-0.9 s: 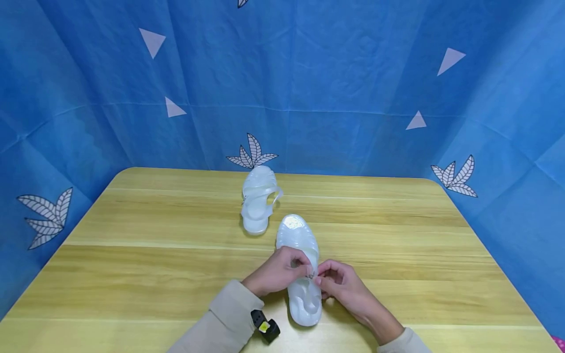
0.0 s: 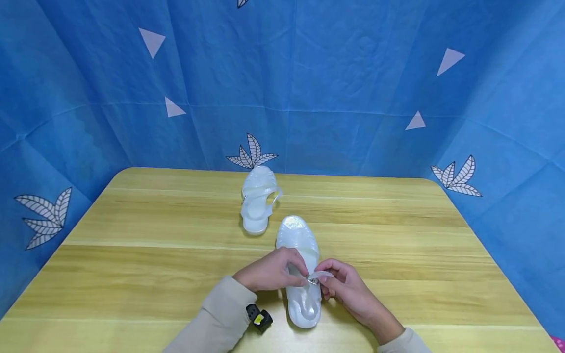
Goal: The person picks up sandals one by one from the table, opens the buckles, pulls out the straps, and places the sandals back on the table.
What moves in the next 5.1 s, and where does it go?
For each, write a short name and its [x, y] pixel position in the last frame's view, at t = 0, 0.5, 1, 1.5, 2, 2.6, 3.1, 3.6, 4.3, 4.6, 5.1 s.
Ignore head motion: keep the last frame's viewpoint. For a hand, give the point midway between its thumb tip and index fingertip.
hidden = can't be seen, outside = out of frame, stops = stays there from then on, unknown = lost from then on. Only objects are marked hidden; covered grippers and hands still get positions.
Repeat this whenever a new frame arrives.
right hand: [317, 275] [319, 278] [318, 280] [317, 281] [317, 282] [321, 281] [319, 284] [324, 288] stops

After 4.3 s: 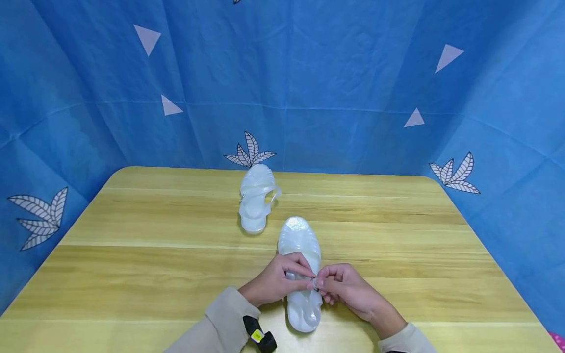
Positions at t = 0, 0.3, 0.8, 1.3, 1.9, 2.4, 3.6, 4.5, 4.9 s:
left hand: [316, 280] [316, 280] [315, 280] [316, 281] [316, 281] [317, 283] [318, 284] [308, 280] [305, 279]

